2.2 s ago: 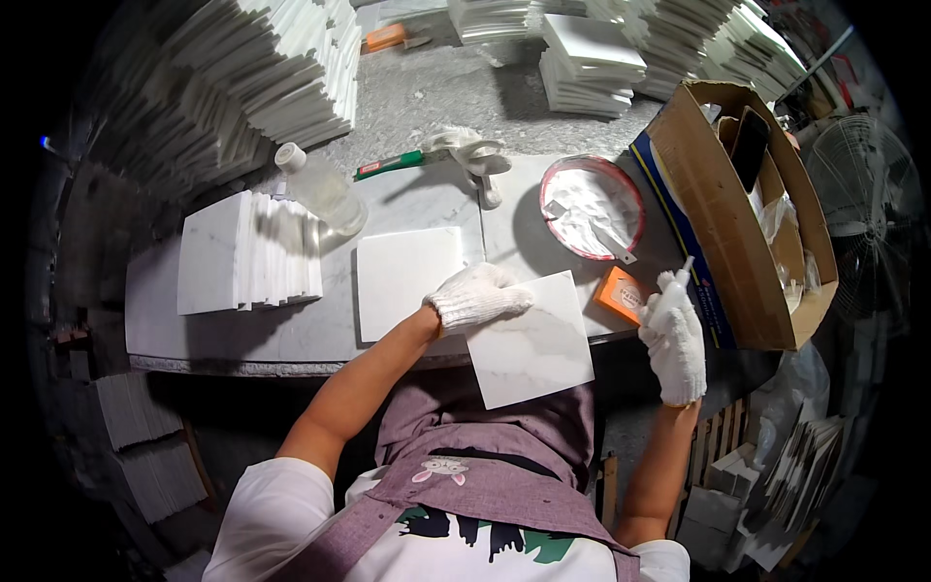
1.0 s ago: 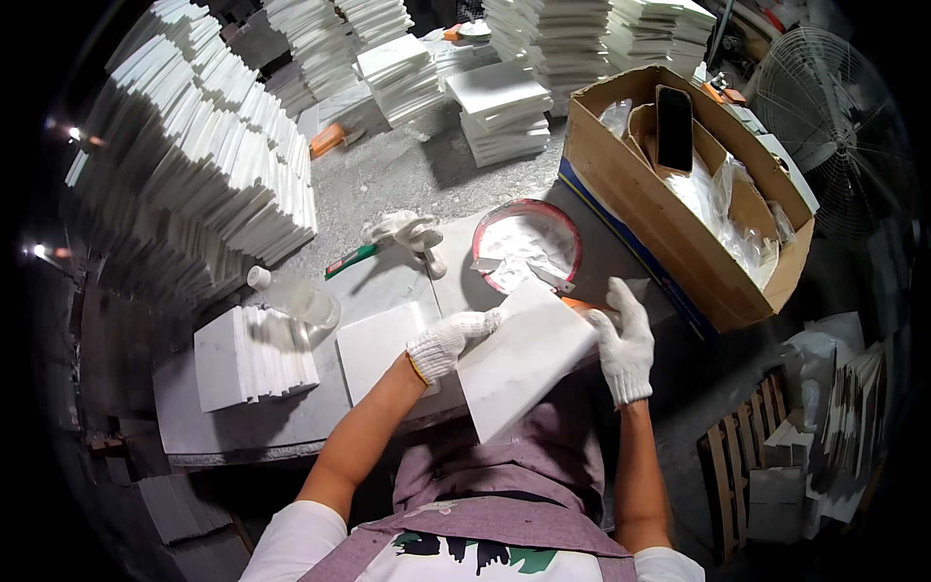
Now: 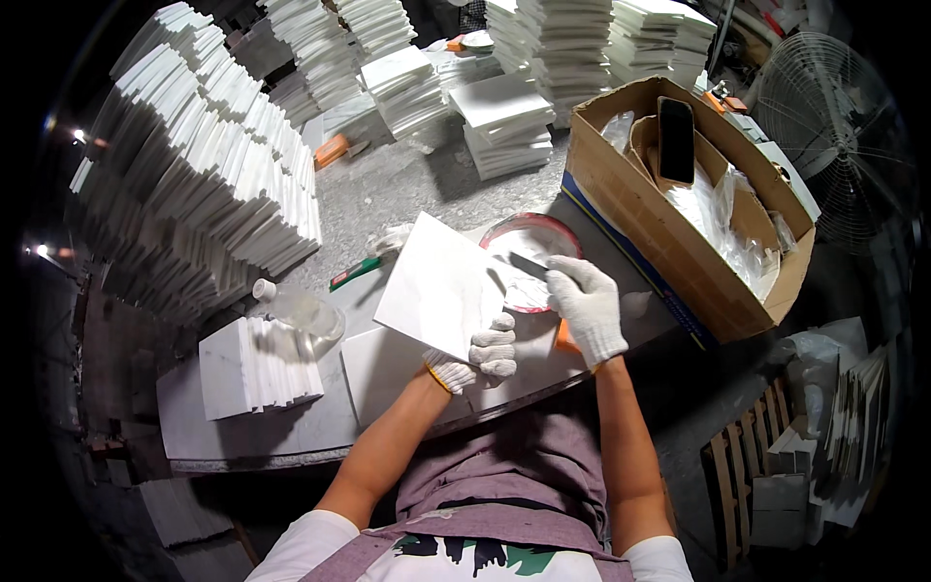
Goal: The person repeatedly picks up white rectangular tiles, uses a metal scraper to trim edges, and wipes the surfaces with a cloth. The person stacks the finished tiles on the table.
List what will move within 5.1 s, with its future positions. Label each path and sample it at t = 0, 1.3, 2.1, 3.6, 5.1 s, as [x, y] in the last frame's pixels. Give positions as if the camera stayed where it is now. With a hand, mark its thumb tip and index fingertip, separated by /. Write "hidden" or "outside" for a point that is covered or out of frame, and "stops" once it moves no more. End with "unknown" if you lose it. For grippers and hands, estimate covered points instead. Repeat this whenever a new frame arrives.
white marble tile with grey veins: [441, 288] [491, 379] [435, 395] [429, 380] [425, 387]
flat metal scraper blade: [531, 268] [553, 373] [464, 398] [527, 397] [472, 347]
left hand: [471, 291]/[495, 322] [495, 327]/[477, 346] [456, 359]/[436, 349] [412, 369]/[406, 343] [477, 416]/[457, 381]
right hand: [552, 276]/[547, 265] [551, 389]/[542, 379] [464, 423]/[460, 420] [524, 417]/[516, 416] [507, 344]/[498, 332]

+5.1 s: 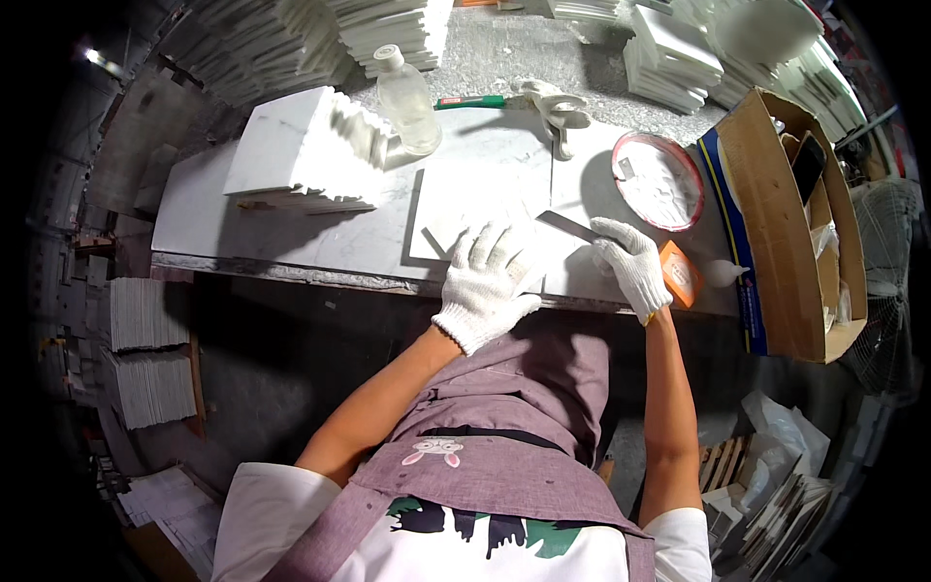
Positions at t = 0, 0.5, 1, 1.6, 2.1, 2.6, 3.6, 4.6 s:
white marble tile with grey veins: [498, 244] [499, 240] [498, 239] [498, 241] [484, 237] [486, 226] [507, 245] [505, 245]
flat metal scraper blade: [567, 227] [553, 235] [555, 235] [557, 229] [627, 286] [619, 288] [573, 261] [573, 265]
left hand: [535, 300]/[537, 252] [530, 290]/[539, 257] [533, 284]/[541, 261] [533, 284]/[543, 260] [548, 292]/[549, 260] [530, 298]/[546, 260] [533, 234]/[532, 190] [535, 232]/[533, 190]
right hand: [599, 243]/[593, 227] [590, 240]/[580, 229] [591, 245]/[581, 232] [592, 248]/[584, 231] [633, 314]/[641, 295] [629, 314]/[624, 313] [580, 297]/[586, 258] [584, 305]/[584, 262]

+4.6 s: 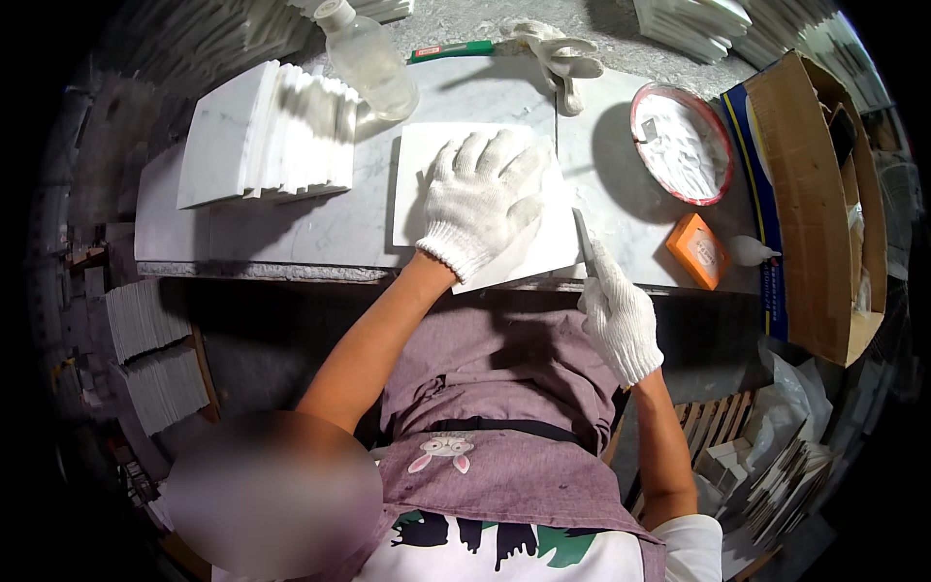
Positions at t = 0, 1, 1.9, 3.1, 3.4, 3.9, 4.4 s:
white marble tile with grey veins: [505, 221] [504, 218] [496, 196] [505, 214] stops
flat metal scraper blade: [585, 240] [608, 251] [663, 277] [566, 184] [536, 201] [541, 209] [537, 211]
left hand: [539, 204]/[535, 153] [536, 203]/[534, 151] [460, 253]/[497, 215] [452, 205]/[480, 173] [454, 200]/[485, 170] [460, 199]/[486, 170] [463, 200]/[488, 167]
right hand: [597, 286]/[598, 237] [600, 293]/[621, 254] [637, 303]/[628, 285] [619, 206]/[601, 171] [591, 195]/[562, 174] [605, 206]/[575, 182] [598, 210]/[577, 185]

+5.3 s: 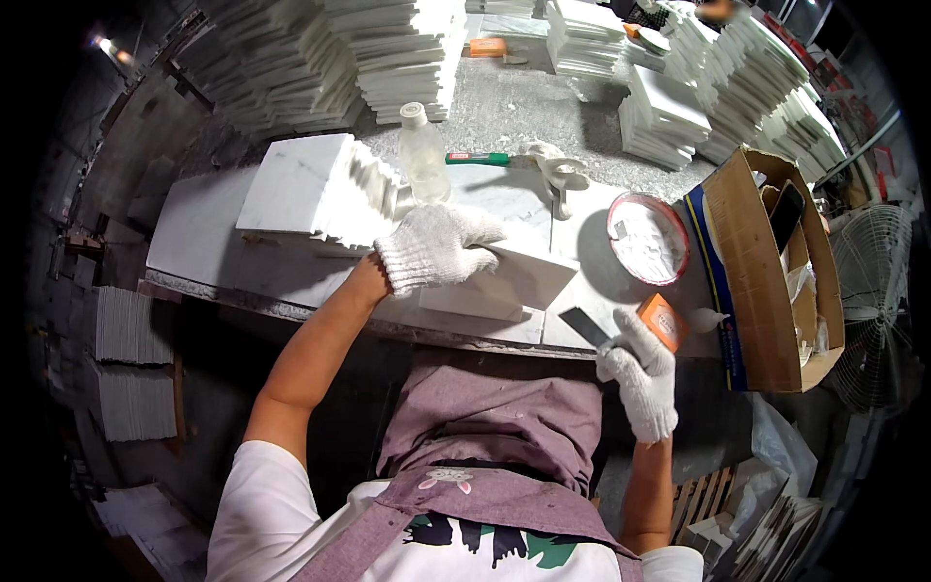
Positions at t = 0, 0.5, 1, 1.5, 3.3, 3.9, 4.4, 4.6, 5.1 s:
white marble tile with grey veins: [515, 275] [505, 273] [505, 311] [496, 311] [498, 314] [495, 313] [499, 314] [518, 315] [537, 315]
flat metal scraper blade: [585, 327] [594, 352] [605, 356] [540, 312] [533, 331] [542, 325] [529, 360] [598, 342] hidden
left hand: [484, 261]/[498, 236] [469, 246]/[469, 232] [531, 247]/[526, 257] [549, 264]/[522, 264] [552, 268]/[526, 261] [550, 265]/[522, 259] [550, 270]/[530, 263] [549, 266]/[534, 264] [562, 260]/[544, 258]
right hand: [608, 356]/[615, 311] [592, 373]/[583, 365] [606, 375]/[597, 370] [569, 330]/[564, 307] [559, 354]/[546, 331] [565, 351]/[560, 330] [557, 372]/[545, 351] [592, 372]/[598, 350] [605, 433]/[608, 426]

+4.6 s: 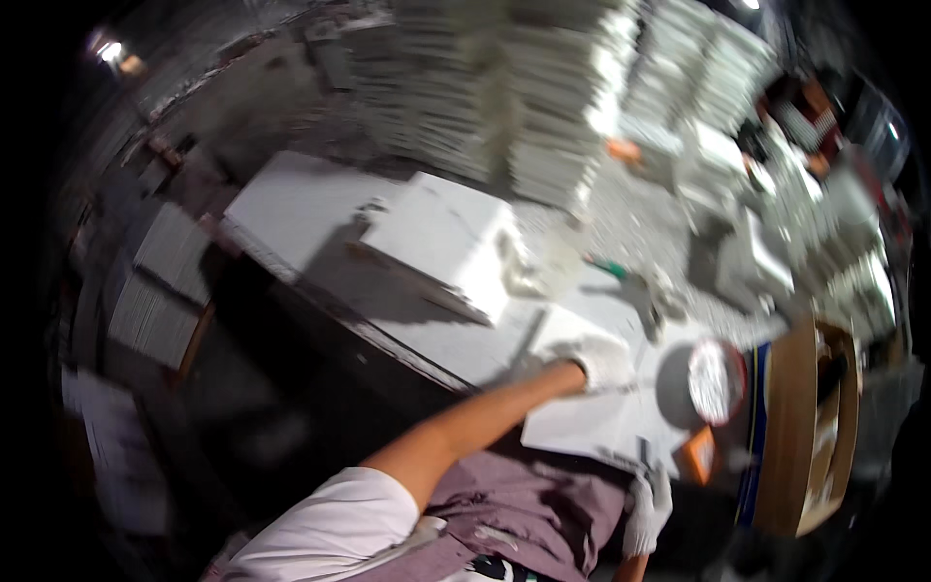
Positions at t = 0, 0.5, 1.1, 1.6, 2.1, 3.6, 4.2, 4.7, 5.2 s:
white marble tile with grey veins: [585, 415] [600, 419] [599, 423] [582, 408] [583, 403] [596, 384] [584, 396] [569, 403] [565, 423]
flat metal scraper blade: [646, 457] hidden hidden [667, 509] [639, 515] [655, 457] [605, 440] [636, 455] [635, 452]
left hand: [627, 380]/[612, 374] [640, 378]/[623, 371] [647, 379]/[625, 372] [634, 377]/[613, 370] [636, 377]/[615, 365] [586, 317]/[585, 323] [551, 337]/[558, 342] [525, 364]/[533, 355] [517, 386]/[527, 363]
right hand: [633, 481]/[643, 463] [616, 534]/[619, 529] [611, 550]/[605, 549] [634, 532]/[635, 526] [622, 523]/[620, 521] [635, 470]/[630, 460] [594, 455]/[596, 443] [613, 473]/[607, 463] [616, 477]/[604, 461]

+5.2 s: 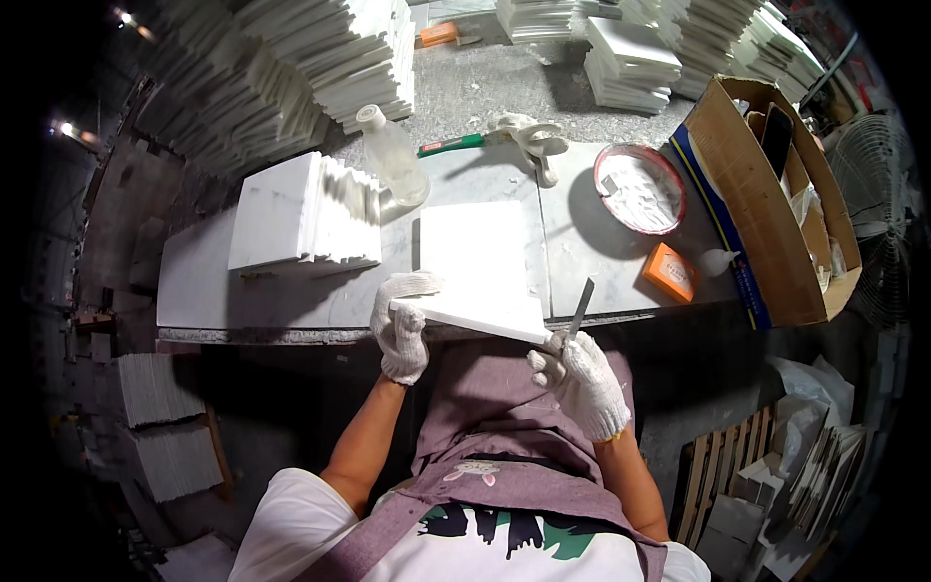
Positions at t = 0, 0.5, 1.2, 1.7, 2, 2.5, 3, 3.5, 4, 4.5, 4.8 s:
white marble tile with grey veins: [480, 316] [483, 308] [479, 295] [481, 316] [474, 335] [476, 342] [473, 289] stops
flat metal scraper blade: [580, 308] [534, 309] [507, 302] [595, 328] [568, 326] [538, 349] [599, 304] [576, 283] [508, 315] [512, 325] [518, 329]
left hand: [405, 307]/[412, 278] [405, 296]/[416, 272] [409, 285]/[422, 268] [407, 308]/[416, 281] [402, 342]/[411, 305] [427, 361]/[442, 341] [439, 323]/[447, 313] [422, 338]/[421, 351] [524, 324]/[529, 328] [527, 333]/[529, 339] [528, 337]/[528, 347]
right hand: [572, 345]/[553, 333] [570, 346]/[565, 302] [561, 333]/[544, 305] [589, 355]/[578, 348] [562, 356]/[551, 349] [540, 368]/[533, 363] [593, 336]/[586, 327] [580, 326]/[578, 300] [536, 351]/[533, 323] [533, 340]/[527, 341] [530, 350]/[530, 341]

